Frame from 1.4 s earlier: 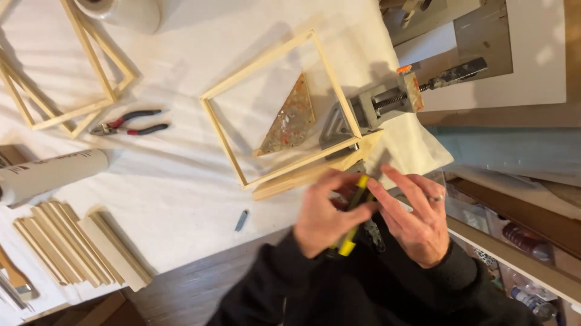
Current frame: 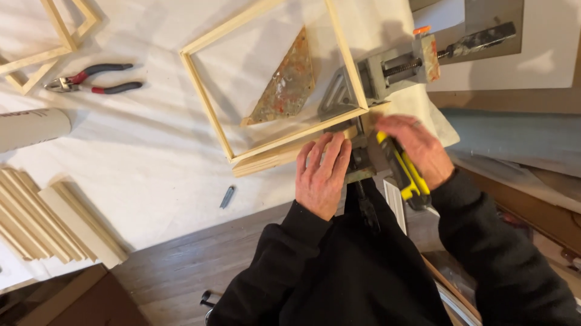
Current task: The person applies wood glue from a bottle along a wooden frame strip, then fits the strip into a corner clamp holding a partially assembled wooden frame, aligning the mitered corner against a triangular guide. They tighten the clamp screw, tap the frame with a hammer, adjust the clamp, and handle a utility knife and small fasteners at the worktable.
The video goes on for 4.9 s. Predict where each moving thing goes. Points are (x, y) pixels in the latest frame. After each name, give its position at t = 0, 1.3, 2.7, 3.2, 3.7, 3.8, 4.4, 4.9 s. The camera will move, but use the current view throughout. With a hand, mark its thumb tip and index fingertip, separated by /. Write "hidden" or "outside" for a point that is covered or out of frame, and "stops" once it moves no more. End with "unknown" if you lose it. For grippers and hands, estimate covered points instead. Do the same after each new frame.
yellow and black utility knife: (403, 170) (407, 182) (480, 188) (435, 286) (265, 270) (229, 267) (160, 212) (160, 212)
rectangular wooden frame: (275, 77) (275, 77) (275, 77) (275, 77) (275, 77) (275, 77) (275, 77) (278, 96)
left hand: (340, 167)/(345, 145) (341, 166)/(346, 145) (358, 194)/(355, 167) (346, 302)/(342, 302) outside outside/(249, 324) (223, 254)/(222, 239) (225, 166)/(215, 149)
right hand: (390, 156)/(377, 135) (391, 158)/(381, 136) (427, 191)/(418, 176) (399, 295)/(384, 272) (267, 296)/(261, 279) (230, 291)/(219, 259) (214, 205)/(185, 186) (324, 27)/outside

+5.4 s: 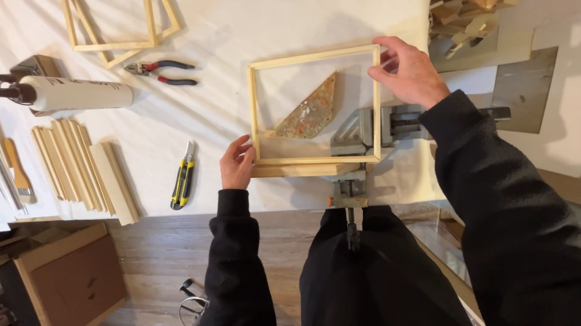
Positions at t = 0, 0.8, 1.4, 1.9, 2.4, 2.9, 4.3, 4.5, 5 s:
paint-stained triangular guide: (310, 112) (310, 112) (342, 117) (353, 131) (348, 130) (349, 127) (344, 140) (341, 140) (345, 135)
left hand: (252, 150)/(247, 136) (256, 147)/(243, 131) (308, 148)/(310, 129) (321, 154)/(322, 139) (318, 152)/(318, 139) (319, 147)/(319, 135) (288, 180)/(299, 157) (287, 180)/(295, 155) (282, 176)/(291, 158)
right hand: (372, 73)/(375, 45) (370, 72)/(372, 45) (374, 68)/(376, 44) (374, 69)/(376, 45) (374, 68)/(378, 46) (377, 77)/(381, 47) (371, 151)/(323, 109) (367, 158)/(327, 110) (364, 146)/(341, 93)

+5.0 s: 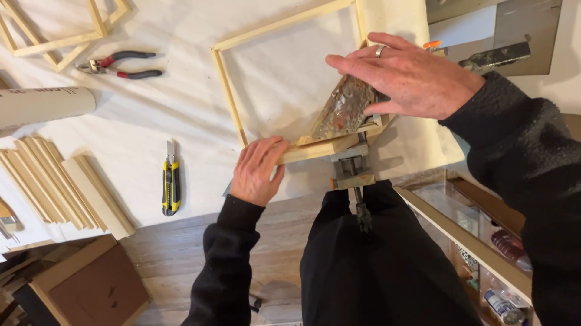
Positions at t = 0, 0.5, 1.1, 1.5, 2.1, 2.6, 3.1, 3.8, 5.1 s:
paint-stained triangular guide: (343, 107) (347, 103) (346, 97) stops
thick mitered wooden strip: (304, 151) (321, 147) (325, 145) (324, 147) (323, 147) (322, 146) (324, 145) (322, 142) (319, 143)
left hand: (279, 163)/(286, 143) (316, 161)/(334, 146) (330, 159)/(340, 144) (326, 162)/(339, 148) (331, 158)/(337, 149) (331, 156)/(335, 148) (333, 154)/(337, 146) (331, 154)/(334, 145) (371, 152)/(378, 127)
right hand: (367, 116)/(332, 58) (367, 116)/(333, 53) (402, 153)/(406, 133) (357, 234)/(371, 215) (369, 224)/(366, 211) (366, 218)/(349, 215) (365, 223)/(353, 218) (367, 218)/(351, 216) (386, 13)/outside

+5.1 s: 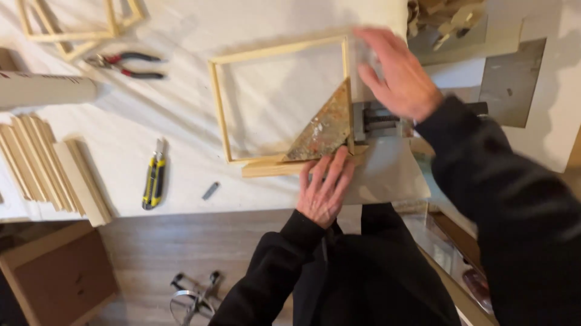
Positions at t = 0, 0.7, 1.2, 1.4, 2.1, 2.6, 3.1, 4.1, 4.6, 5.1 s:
rectangular wooden frame: (284, 101) (283, 97) (282, 93) (282, 93) (274, 100) (271, 108) stops
left hand: (341, 182)/(349, 160) (343, 173)/(350, 152) (341, 174)/(349, 152) (342, 171)/(350, 151) (341, 174)/(349, 150) (340, 170)/(344, 155) stops
right hand: (362, 68)/(358, 37) (356, 51)/(347, 36) (398, 75)/(394, 34) (439, 98)/(434, 65) (362, 47)/(347, 35) (442, 115)/(439, 92) (448, 132)/(445, 108) (446, 127)/(439, 109) (444, 117)/(434, 119) (442, 114)/(435, 115)

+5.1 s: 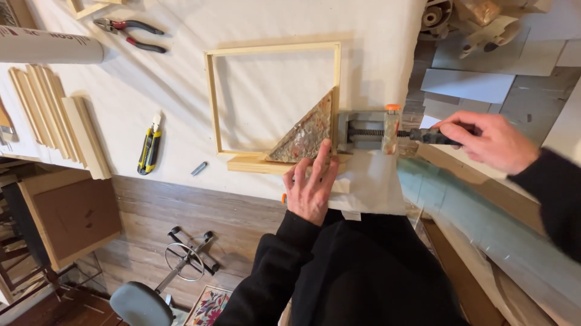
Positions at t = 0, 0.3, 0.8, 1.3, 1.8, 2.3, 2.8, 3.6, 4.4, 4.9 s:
rectangular wooden frame: (273, 100) (273, 100) (273, 100) (273, 100) (273, 100) (264, 107) stops
paint-stained triangular guide: (307, 133) (305, 134) (302, 132) (290, 141) stops
thick mitered wooden strip: (280, 167) (280, 167) (275, 170) (254, 171) (257, 163) (265, 176) stops
gray screw clamp with black handle: hidden hidden hidden hidden (302, 197) (283, 200) stops
gray screw clamp with black handle: (391, 132) (389, 130) (386, 128) (373, 135) stops
left hand: (325, 177)/(332, 159) (325, 176)/(332, 161) (320, 176)/(326, 160) (290, 197)/(298, 172) (274, 187)/(286, 170) (225, 162)/(235, 153) (227, 161)/(242, 155) stops
right hand: (447, 133)/(441, 132) (418, 146)/(426, 127) (414, 140)/(423, 125) (361, 202)/(374, 190) (289, 221)/(296, 221) (265, 193)/(304, 181) (271, 191)/(301, 178) (274, 191)/(298, 179) (272, 192)/(297, 179) (294, 225)/(320, 217)

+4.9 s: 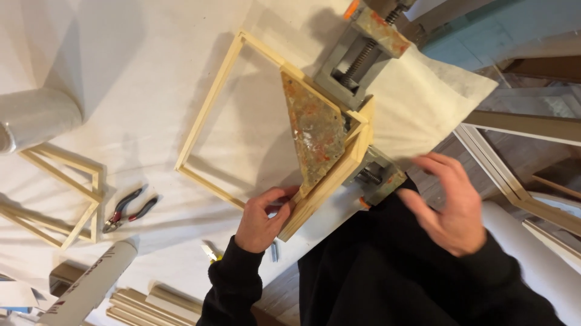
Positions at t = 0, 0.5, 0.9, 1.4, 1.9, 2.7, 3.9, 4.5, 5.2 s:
left hand: (287, 203)/(296, 190) (288, 202)/(296, 188) (287, 203)/(296, 188) (286, 204)/(295, 188) (287, 204)/(295, 189) (289, 206)/(295, 192) (281, 205)/(292, 189) (282, 205)/(293, 189) (299, 240)/(297, 242)
right hand: (401, 193)/(415, 159) (415, 218)/(418, 197) (386, 152)/(387, 129) (367, 140)/(364, 117) (369, 145)/(366, 121) (410, 103)/(426, 79) (429, 205)/(412, 221) (430, 203)/(406, 213) (478, 133)/(474, 103)

